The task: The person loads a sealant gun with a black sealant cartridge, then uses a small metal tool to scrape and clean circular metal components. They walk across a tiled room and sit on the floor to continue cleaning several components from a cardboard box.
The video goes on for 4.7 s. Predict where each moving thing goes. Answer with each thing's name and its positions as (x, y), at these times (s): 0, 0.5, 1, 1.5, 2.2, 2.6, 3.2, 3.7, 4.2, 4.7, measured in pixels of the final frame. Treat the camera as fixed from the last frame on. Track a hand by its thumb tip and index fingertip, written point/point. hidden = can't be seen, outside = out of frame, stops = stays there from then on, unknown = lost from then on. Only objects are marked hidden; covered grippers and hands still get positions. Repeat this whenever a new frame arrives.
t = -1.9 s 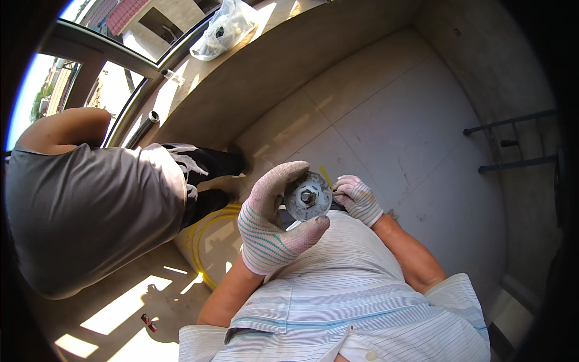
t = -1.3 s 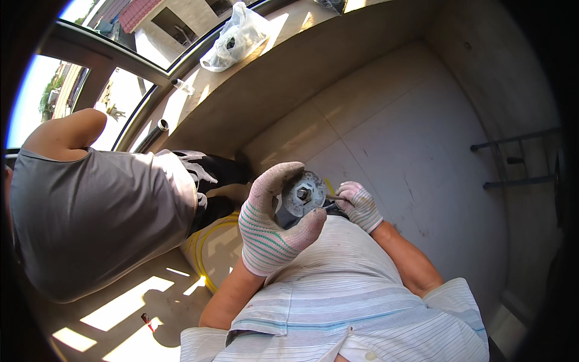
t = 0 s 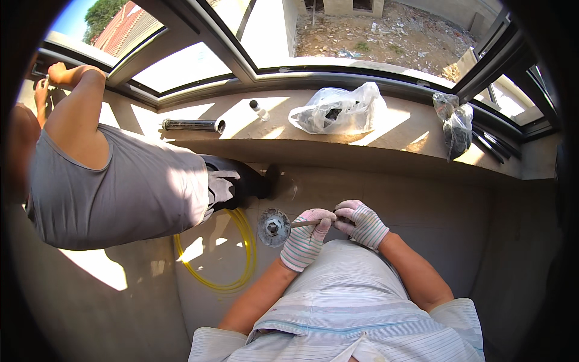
sealant gun plunger rod with disc and handle: (304, 224) (263, 248) (248, 278) (305, 312) (352, 332) (388, 343) (423, 322) (425, 307) (411, 351) outside
black sealant gun barrel with nozzle: (193, 125) (193, 125) (193, 125) (195, 128) (229, 151) (311, 239) (310, 325) outside outside outside
left hand: (329, 221)/(332, 219) (276, 236)/(282, 235) (250, 267)/(258, 265) (299, 303)/(309, 298) (346, 332)/(351, 321) (383, 345)/(384, 335) (418, 325)/(417, 319) (421, 310)/(418, 306) (409, 354)/(407, 350) outside
right hand: (338, 226)/(338, 216) (320, 198)/(319, 193) (225, 145)/(226, 132) (211, 135)/(214, 122) (244, 165)/(251, 162) (311, 244)/(318, 243) (319, 321)/(322, 316) outside outside outside

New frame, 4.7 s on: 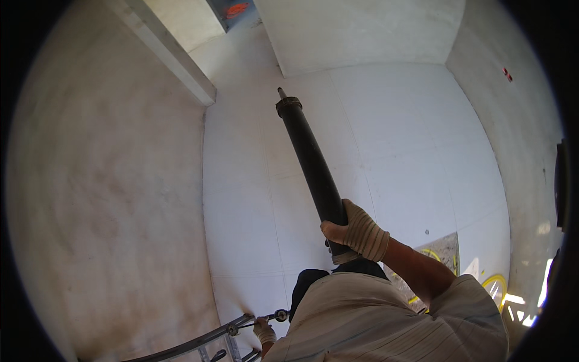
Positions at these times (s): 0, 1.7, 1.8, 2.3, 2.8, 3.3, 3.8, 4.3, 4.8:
sealant gun plunger rod with disc and handle: (259, 322) (201, 79) (203, 73) (204, 51) (206, 55) (188, 52) (187, 56) (166, 73) (155, 86)
black sealant gun barrel with nozzle: (316, 176) (233, 22) (237, 23) (236, 15) (230, 15) (214, 20) (180, 34) (166, 50) (141, 76)
left hand: (260, 316)/(265, 318) (204, 76)/(205, 81) (205, 70)/(207, 74) (206, 48)/(208, 51) (207, 53)/(209, 54) (188, 51)/(190, 51) (186, 56)/(188, 56) (164, 73)/(167, 74) (153, 87)/(155, 87)
right hand: (323, 227)/(331, 215) (237, 26)/(240, 30) (240, 27)/(244, 31) (240, 17)/(241, 19) (233, 15)/(234, 17) (215, 21)/(217, 22) (182, 35)/(184, 35) (166, 53)/(167, 52) (143, 79)/(145, 79)

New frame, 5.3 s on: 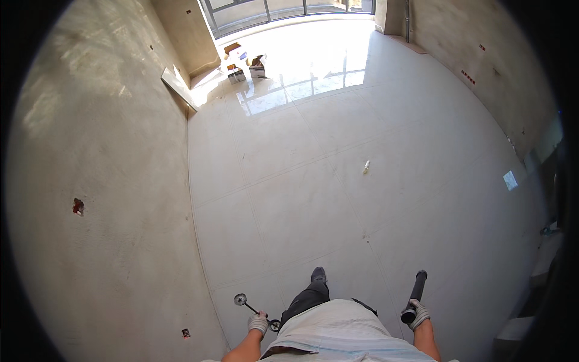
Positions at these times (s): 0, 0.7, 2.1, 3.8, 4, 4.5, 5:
sealant gun plunger rod with disc and handle: (257, 312) (247, 181) (273, 55) (262, 32) (257, 31) (254, 33) (251, 48)
black sealant gun barrel with nozzle: (415, 295) (382, 173) (338, 42) (267, 19) (260, 20) (249, 31) (252, 40)
left hand: (262, 311)/(265, 315) (248, 185)/(252, 192) (274, 61)/(277, 63) (263, 37)/(265, 37) (258, 35)/(260, 36) (255, 37)/(256, 38) (253, 51)/(254, 53)
right hand: (412, 300)/(411, 303) (379, 172)/(380, 181) (337, 43)/(340, 45) (276, 15)/(276, 16) (269, 15)/(268, 17) (256, 24)/(254, 26) (257, 33)/(255, 35)

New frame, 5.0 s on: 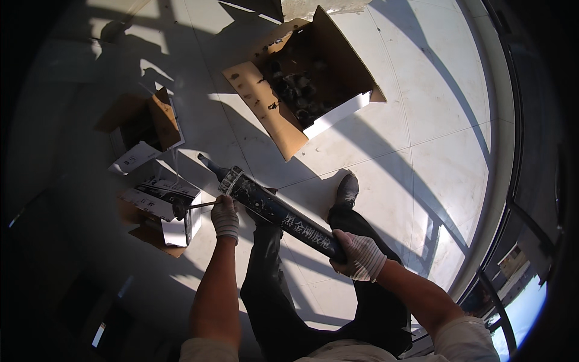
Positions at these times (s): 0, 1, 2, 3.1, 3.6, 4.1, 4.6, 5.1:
sealant gun plunger rod with disc and handle: (214, 203) (225, 138) (238, 130) stops
black sealant gun barrel with nozzle: (280, 215) (246, 203) (271, 211) (263, 241) (266, 196) (251, 176) (241, 161) (256, 158)
large open cardboard box with black sealant smears: (306, 80) (306, 80) (306, 80) (306, 80) (306, 80) (306, 99) stops
left hand: (224, 195)/(229, 194) (215, 140)/(219, 144) (297, 259)/(295, 258) (256, 244)/(270, 231) (273, 189)/(267, 189) (253, 168)/(250, 168) (232, 154)/(232, 144) (267, 165)/(262, 151)
right hand: (335, 260)/(335, 239) (306, 238)/(304, 210) (308, 258)/(309, 237) (332, 286)/(325, 255) (328, 137)/(321, 118) (354, 150)/(350, 137) (359, 150)/(353, 147) (350, 139)/(350, 138)

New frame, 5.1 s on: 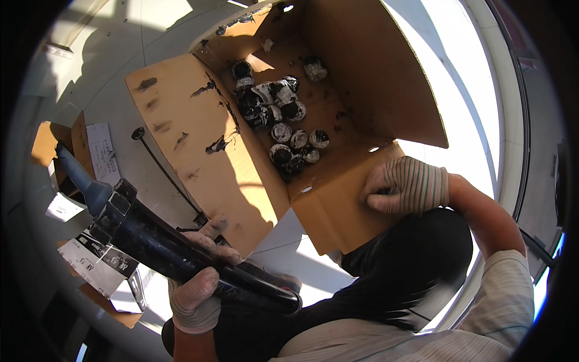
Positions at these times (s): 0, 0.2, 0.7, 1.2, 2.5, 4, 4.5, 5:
black sealant gun barrel with nozzle: (190, 261) (191, 256) (189, 242) (190, 241) (201, 232) (204, 224) stops
left hand: (211, 280)/(204, 237) (209, 268)/(199, 231) (206, 247)/(198, 221) (204, 243)/(196, 218) (208, 230)/(204, 211) (213, 221)/(207, 207) stops
right hand: (375, 204)/(369, 198) (370, 212)/(365, 202) (361, 206)/(360, 202) (406, 93)/(392, 98) (382, 75)/(389, 63) (342, 80)/(341, 75) (310, 81)/(316, 79) (275, 86)/(271, 79)

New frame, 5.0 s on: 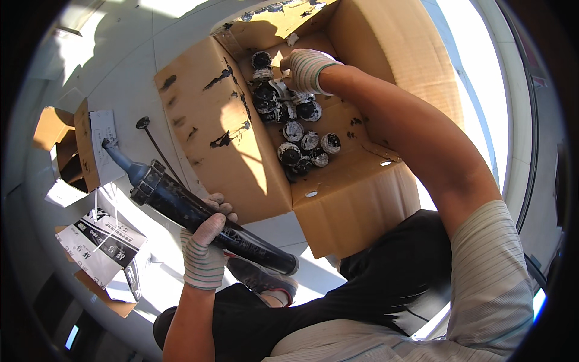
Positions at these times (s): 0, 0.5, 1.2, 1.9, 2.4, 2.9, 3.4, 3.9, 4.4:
crumpled black-and-white sealant wrapper: (291, 93) (292, 92) (300, 81) (301, 69) (302, 63) (285, 61) (286, 67) (281, 72) (274, 66)
right hand: (291, 82)/(287, 74) (293, 84)/(290, 79) (307, 74)/(308, 70) (306, 60)/(307, 58) (307, 56)/(308, 61) (298, 45)/(284, 54) (306, 62)/(286, 64) (299, 53)/(270, 61) (288, 48)/(280, 54)

